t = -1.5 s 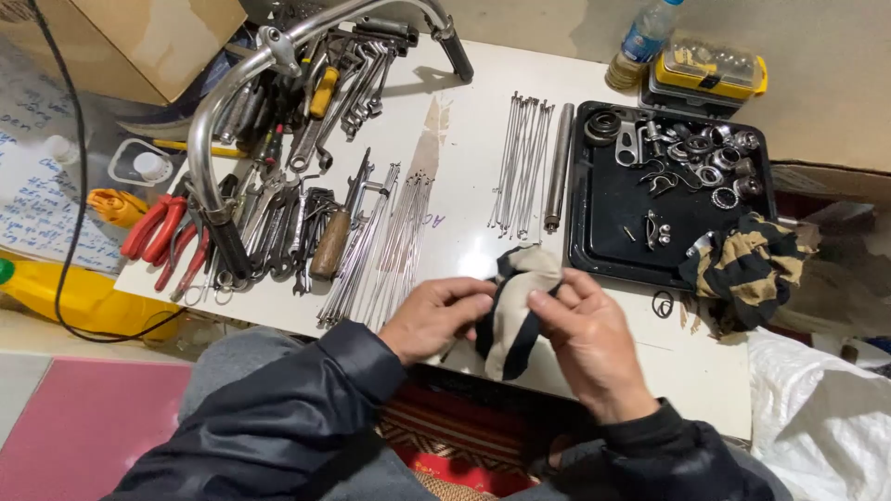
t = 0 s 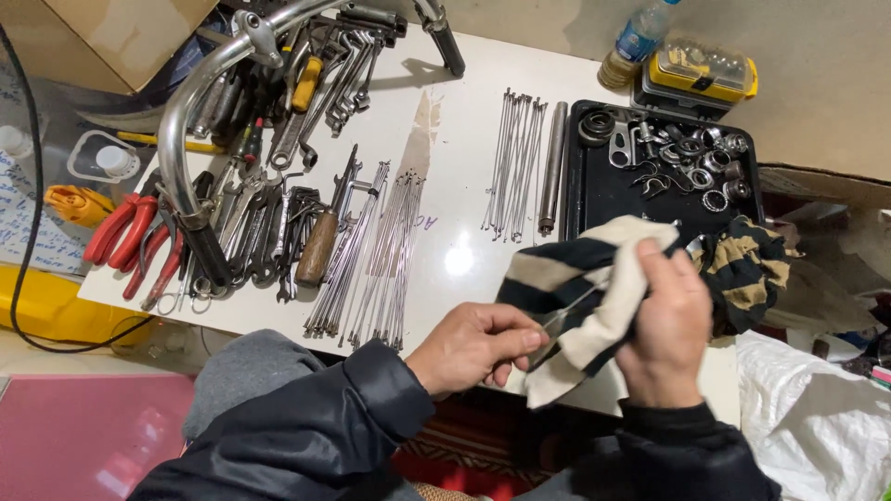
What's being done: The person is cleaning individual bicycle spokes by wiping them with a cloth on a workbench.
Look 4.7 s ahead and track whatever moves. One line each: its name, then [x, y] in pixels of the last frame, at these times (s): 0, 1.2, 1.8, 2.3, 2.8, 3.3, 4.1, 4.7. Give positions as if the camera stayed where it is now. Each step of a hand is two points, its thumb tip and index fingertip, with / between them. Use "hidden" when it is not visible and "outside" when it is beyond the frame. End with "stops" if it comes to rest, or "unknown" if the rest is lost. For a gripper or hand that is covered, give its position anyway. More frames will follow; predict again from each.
black and cream striped cloth: [588, 295] [557, 322] [564, 320] [555, 328] [578, 310] [599, 290] [543, 343] [543, 336]
metal bicycle spoke: [585, 296] [573, 276] [565, 289] [565, 282] [573, 295] [577, 307] [553, 282] [553, 281]
left hand: [537, 338]/[544, 334] [535, 330]/[531, 318] [534, 327]/[550, 330] [535, 326]/[532, 316] [538, 339]/[550, 345] [539, 356]/[536, 346] [533, 323]/[536, 321] [534, 324]/[538, 326]
right hand: [654, 251]/[647, 259] [574, 270]/[571, 293] [584, 274]/[584, 285] [569, 257]/[570, 277] [595, 259]/[605, 291] [662, 236]/[658, 256] [541, 279]/[544, 297] [542, 286]/[548, 301]

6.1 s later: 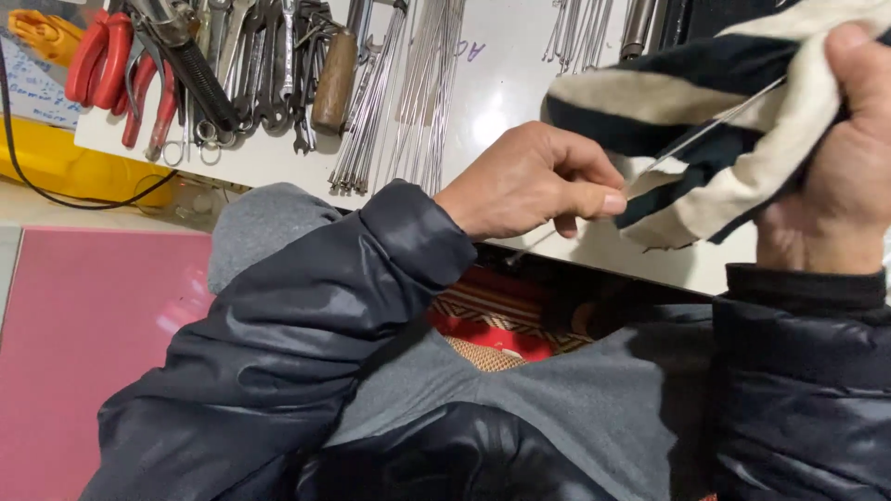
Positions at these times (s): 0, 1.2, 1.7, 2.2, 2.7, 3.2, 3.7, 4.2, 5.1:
black and cream striped cloth: [717, 125] [700, 130] [686, 131] [656, 148] [647, 169] [618, 201] [651, 165] [698, 124] [619, 185]
metal bicycle spoke: [689, 142] [665, 160] [652, 170] [646, 155] [650, 131] [642, 119] [651, 139] [657, 163] [647, 111]
left hand: [624, 203]/[625, 205] [612, 228]/[599, 228] [609, 239]/[590, 232] [616, 218]/[614, 221] [606, 203]/[598, 195] [604, 188]/[603, 189] [618, 199]/[614, 203] [610, 215]/[606, 226] [610, 170]/[618, 182]
right hand: [839, 31]/[807, 10] [786, 55]/[794, 80] [776, 54]/[768, 65] [719, 79]/[730, 111] [669, 99]/[670, 129] [629, 120]/[630, 140] [692, 78]/[685, 95] [796, 45]/[797, 89] [639, 113]/[643, 128]

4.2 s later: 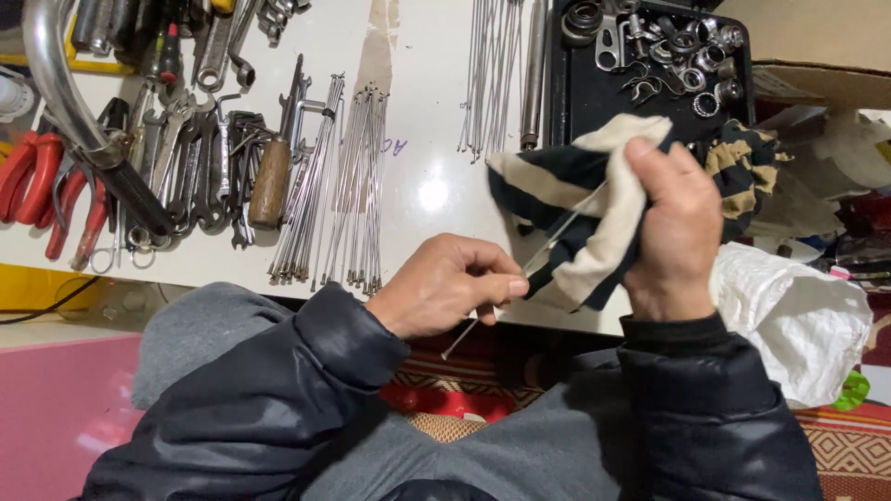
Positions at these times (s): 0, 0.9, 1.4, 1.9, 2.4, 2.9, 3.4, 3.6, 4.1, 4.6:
black and cream striped cloth: [581, 206] [525, 262] [541, 300] [559, 236] [587, 209] [554, 241] [547, 265] [585, 221] [555, 251] [551, 256]
metal bicycle spoke: [554, 239] [538, 201] [532, 282] [580, 137] [584, 196] [579, 192] [585, 191] [599, 199] [585, 186] [568, 194]
left hand: [525, 286]/[523, 295] [518, 248]/[528, 257] [486, 194]/[515, 166] [474, 218]/[490, 209] [492, 251]/[505, 248] [503, 252]/[504, 250] [512, 250]/[526, 256] [507, 259]/[532, 261] [514, 247]/[515, 231] [491, 251]/[504, 250]
right hand: [635, 147]/[642, 179] [530, 204]/[536, 215] [520, 259]/[497, 253] [627, 160]/[583, 146] [668, 135]/[654, 148] [587, 179]/[565, 183] [561, 202]/[533, 194] [659, 157]/[658, 181] [583, 190]/[584, 198] [558, 180]/[553, 184]

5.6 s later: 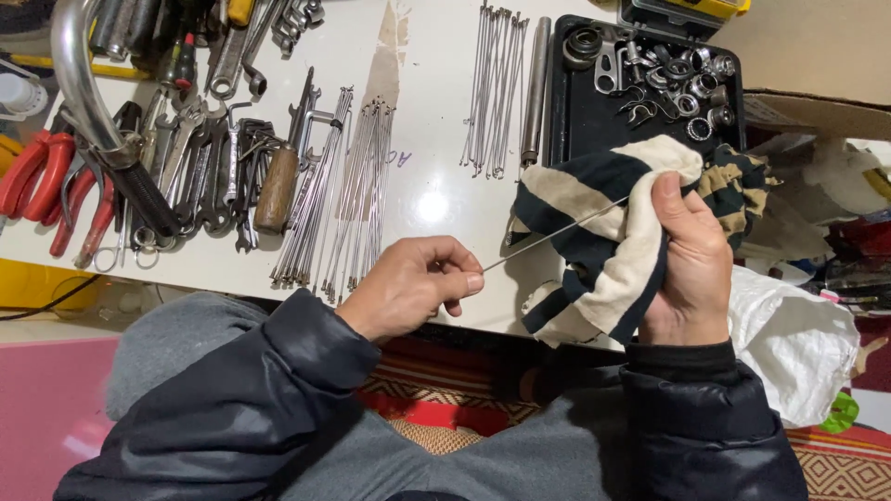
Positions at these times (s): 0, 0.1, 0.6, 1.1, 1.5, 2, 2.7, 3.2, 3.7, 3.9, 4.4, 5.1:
black and cream striped cloth: [599, 237] [598, 235] [591, 243] [583, 243] [583, 245] [582, 245] [576, 247] [573, 247] [571, 241] [578, 242] [545, 259] [550, 253]
metal bicycle spoke: [564, 230] [567, 229] [549, 245] [535, 268] [535, 259] [534, 270] [527, 272] [522, 278] [511, 249] [514, 257] [527, 261] [521, 266]
left hand: [482, 282]/[478, 281] [484, 268]/[486, 288] [493, 291]/[482, 294] [501, 301]/[510, 307] [502, 298]/[492, 288] [503, 305]/[503, 302] [504, 310]/[498, 298] [505, 300]/[505, 302] [496, 283]/[495, 282] [497, 286]/[497, 287] [510, 289]/[510, 289] [506, 296]/[505, 292]
right hand: [664, 175]/[638, 171] [666, 174]/[639, 176] [650, 180]/[619, 168] [643, 189]/[621, 176] [645, 195]/[631, 177] [644, 190]/[632, 169] [630, 193]/[614, 169] [625, 197]/[613, 166] [639, 186]/[614, 163] [651, 186]/[621, 164] [584, 211]/[569, 194] [604, 199]/[597, 205]

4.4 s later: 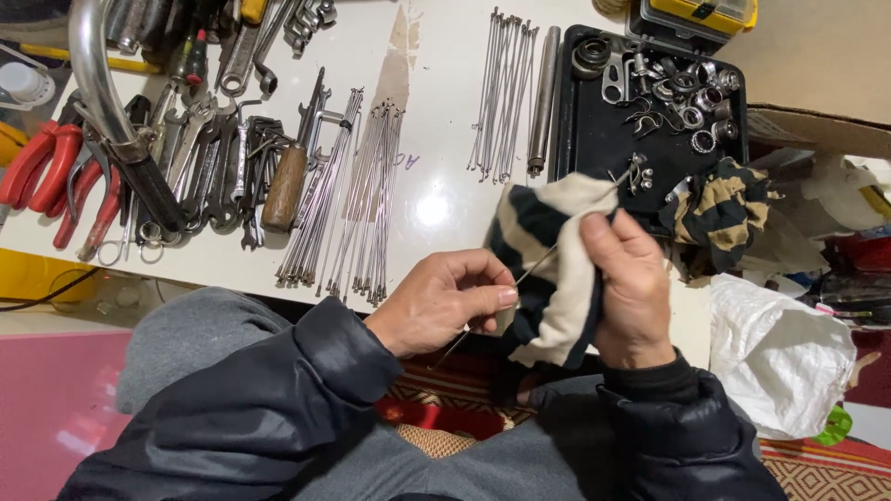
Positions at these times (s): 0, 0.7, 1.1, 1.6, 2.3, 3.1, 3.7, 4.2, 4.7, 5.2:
black and cream striped cloth: [554, 264] [557, 259] [532, 276] [538, 264] [556, 244] [572, 233] [550, 247] [558, 239] [571, 239] [556, 246]
metal bicycle spoke: [536, 266] [529, 271] [523, 264] [527, 267] [526, 280] [547, 265] [541, 248] [542, 256] stops
right hand: [595, 219]/[580, 201] [613, 207]/[605, 212] [560, 211]/[556, 230] [578, 206]/[573, 221] [616, 194]/[606, 204] [628, 181]/[623, 191] [584, 201]/[571, 198] [609, 189]/[609, 211] [634, 177]/[648, 220] [604, 188]/[619, 224]

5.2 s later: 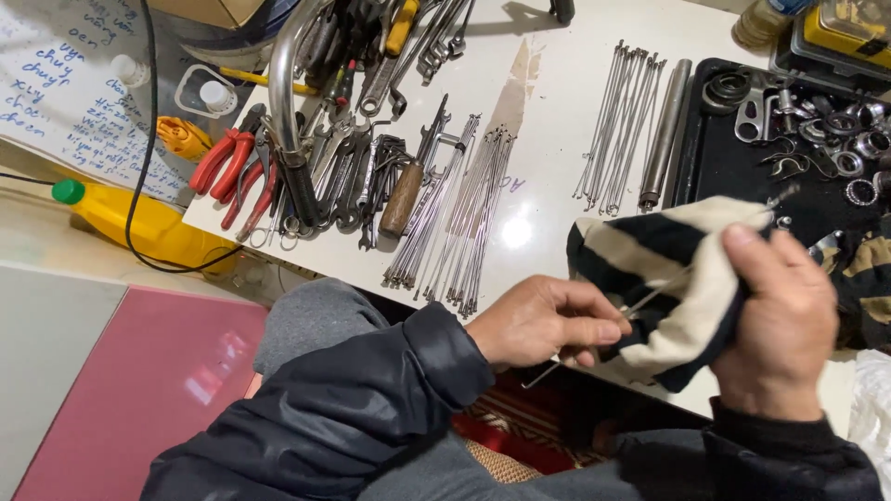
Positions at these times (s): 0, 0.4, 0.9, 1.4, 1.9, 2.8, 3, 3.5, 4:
black and cream striped cloth: [668, 285] [620, 315] [731, 279] [667, 299] [629, 324] [720, 310] [774, 327] [824, 336] [827, 334]
metal bicycle spoke: [657, 291] [643, 266] [689, 281] [704, 260] [671, 245] [600, 232] [593, 235] [614, 183] hidden
left hand: [615, 333]/[624, 330] [610, 313]/[601, 305] [606, 320]/[621, 317] [621, 320]/[634, 321] [611, 314]/[611, 306] [592, 277]/[587, 273] [594, 266]/[586, 261] [625, 211]/[614, 211] [641, 166]/[626, 170]
right hand: [733, 231]/[748, 271] [632, 267]/[617, 250] [824, 223]/[804, 212] [726, 247]/[761, 299] [633, 275]/[619, 265] [817, 243]/[773, 225] outside/[777, 239] outside outside/[884, 243]

